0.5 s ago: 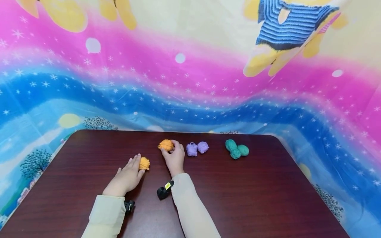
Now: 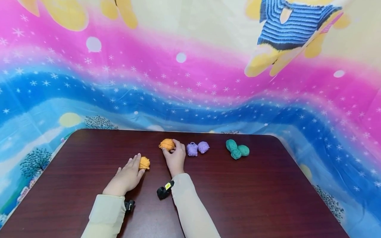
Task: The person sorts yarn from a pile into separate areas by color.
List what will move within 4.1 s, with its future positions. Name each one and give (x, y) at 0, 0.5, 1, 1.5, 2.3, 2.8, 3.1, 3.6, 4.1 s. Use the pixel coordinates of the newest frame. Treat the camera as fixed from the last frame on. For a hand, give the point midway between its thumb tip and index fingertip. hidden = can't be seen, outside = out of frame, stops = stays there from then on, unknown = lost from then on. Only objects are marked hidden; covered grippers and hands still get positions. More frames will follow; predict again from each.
small orange yarn ball: (144, 163) (146, 164) (148, 166) (148, 168) (147, 166) (149, 160) (150, 154) (151, 149) (153, 145)
left hand: (144, 163) (148, 163) (149, 166) (150, 168) (149, 166) (151, 159) (151, 153) (151, 148) (152, 145)

